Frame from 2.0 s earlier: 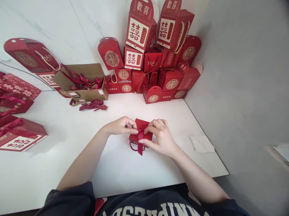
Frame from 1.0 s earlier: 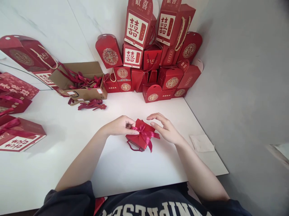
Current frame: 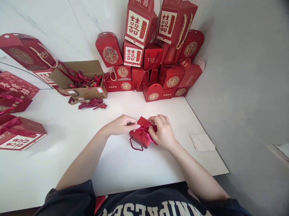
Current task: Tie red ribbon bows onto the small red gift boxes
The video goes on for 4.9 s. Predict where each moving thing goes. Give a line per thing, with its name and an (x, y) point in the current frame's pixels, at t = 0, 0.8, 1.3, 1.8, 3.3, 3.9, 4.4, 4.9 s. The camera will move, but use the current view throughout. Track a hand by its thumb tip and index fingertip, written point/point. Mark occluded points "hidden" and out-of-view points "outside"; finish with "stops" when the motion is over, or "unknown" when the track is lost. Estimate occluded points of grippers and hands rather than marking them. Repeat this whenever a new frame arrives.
left hand: (140, 127)/(130, 130) (137, 126)/(130, 130) (140, 124)/(131, 129) (139, 122)/(127, 125) (144, 126)/(131, 126) (143, 144)/(133, 133) (145, 142)/(132, 133) (147, 131)/(132, 125)
right hand: (153, 125)/(148, 123) (155, 124)/(153, 122) (156, 124)/(160, 132) (155, 128)/(163, 136) (134, 161)/(139, 169) (149, 125)/(150, 131) (150, 128)/(156, 133) (148, 122)/(152, 129)

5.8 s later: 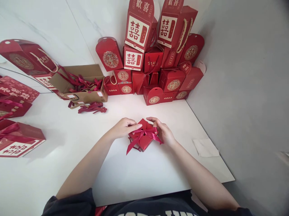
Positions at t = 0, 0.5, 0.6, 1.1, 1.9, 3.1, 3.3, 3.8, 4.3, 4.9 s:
small red gift box with cord handle: (142, 135) (143, 135) (144, 134) (143, 132) (142, 137) (144, 140) (143, 140) (144, 143) (143, 144) (141, 144)
red ribbon bow: (144, 131) (144, 131) (145, 129) (145, 127) (143, 132) (144, 136) (144, 136) (144, 139) (143, 140) (139, 139)
left hand: (142, 126)/(131, 131) (139, 124)/(132, 132) (139, 126)/(131, 132) (141, 126)/(128, 127) (137, 123)/(131, 131) (138, 137)/(139, 139) (138, 137)/(134, 145) (139, 143)/(129, 151) (129, 135)/(127, 126) (138, 138)/(133, 139)
right hand: (158, 120)/(155, 133) (157, 120)/(155, 133) (159, 119)/(154, 125) (157, 132)/(163, 139) (154, 144)/(154, 147) (152, 135)/(154, 139) (153, 135)/(154, 141) (150, 132)/(155, 136) (159, 122)/(159, 119) (144, 140)/(143, 139)

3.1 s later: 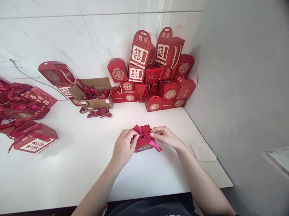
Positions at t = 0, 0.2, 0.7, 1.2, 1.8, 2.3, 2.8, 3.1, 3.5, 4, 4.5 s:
small red gift box with cord handle: (143, 139) (142, 139) (143, 142) (142, 142) (140, 142) (139, 142) (138, 136) (138, 133) (138, 136) (140, 138) (140, 138)
red ribbon bow: (143, 135) (143, 135) (144, 138) (142, 139) (139, 138) (138, 138) (139, 130) (141, 128) (142, 130) (142, 132) (141, 135)
left hand: (138, 136)/(139, 138) (138, 136)/(135, 144) (138, 142)/(130, 149) (130, 133)/(129, 127) (138, 137)/(133, 138) (138, 135)/(131, 139) (136, 125)/(129, 130) (140, 129)/(130, 131) (141, 132)/(131, 131) (138, 129)/(128, 134) (140, 133)/(128, 133)
right hand: (150, 135)/(152, 139) (151, 134)/(152, 140) (149, 132)/(153, 137) (157, 124)/(157, 122) (143, 139)/(142, 138) (142, 139)/(142, 140) (137, 144)/(141, 133) (136, 144)/(129, 138) (147, 147)/(142, 148) (154, 124)/(149, 122) (155, 140)/(158, 138)

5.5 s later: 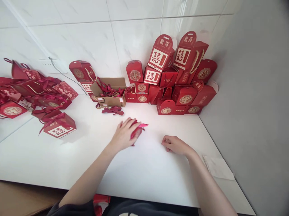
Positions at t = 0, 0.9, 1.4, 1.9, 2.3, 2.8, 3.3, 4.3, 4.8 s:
small red gift box with cord handle: (135, 132) (70, 117) stops
red ribbon bow: (140, 127) (67, 109) stops
long red satin ribbon: hidden hidden hidden (128, 76) (154, 121) (161, 121) (160, 125) (149, 130) (163, 127)
left hand: (137, 134)/(140, 123) (112, 109)/(109, 102) (122, 93)/(122, 93) (128, 86)/(123, 71) (156, 116)/(151, 97) (159, 130)/(158, 131) (158, 140)/(157, 140) (154, 120)/(150, 130) (153, 115)/(154, 120)
right hand: (164, 144)/(164, 146) (162, 141)/(164, 144) (162, 140)/(163, 143) (159, 137)/(158, 140) (155, 112)/(161, 112) (168, 103)/(167, 99) (168, 104)/(166, 99) (156, 129)/(143, 113) (172, 105)/(166, 115)

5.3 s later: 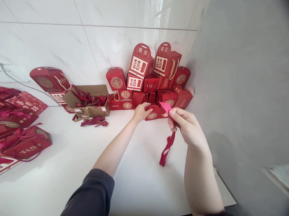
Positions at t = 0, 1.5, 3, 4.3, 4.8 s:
long red satin ribbon: (170, 138) (151, 148) (148, 149) (148, 150) (127, 134)
small red gift box with rounded flaps: (153, 112) (138, 143) (135, 145) (135, 146) (137, 143)
left hand: (152, 109)/(152, 105) (143, 138)/(142, 142) (128, 134)/(129, 137) (131, 128)/(129, 133) (94, 123)/(91, 123)
right hand: (170, 110)/(165, 116) (147, 140)/(145, 148) (132, 131)/(133, 139) (132, 134)/(133, 141) (155, 132)/(154, 136)

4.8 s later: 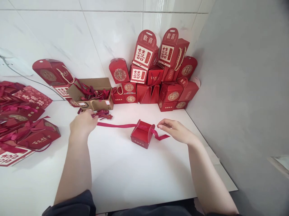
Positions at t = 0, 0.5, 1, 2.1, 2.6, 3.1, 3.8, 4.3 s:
long red satin ribbon: (131, 126) (151, 132) (144, 132) (152, 114) (146, 113) (149, 115) stops
small red gift box with rounded flaps: (142, 134) (143, 136) (143, 135) (141, 151) (141, 148) stops
left hand: (99, 115)/(96, 116) (141, 132)/(136, 131) (135, 131)/(129, 136) (148, 115)/(143, 108) (142, 109)/(139, 110) (151, 118)/(147, 111) (147, 110)/(144, 109) (148, 112)/(145, 111)
right hand: (160, 123)/(159, 127) (153, 130)/(156, 137) (155, 133)/(158, 139) (165, 105)/(164, 107) (153, 110)/(151, 113) (154, 109)/(151, 113) (148, 113)/(146, 118) (150, 111)/(149, 121)

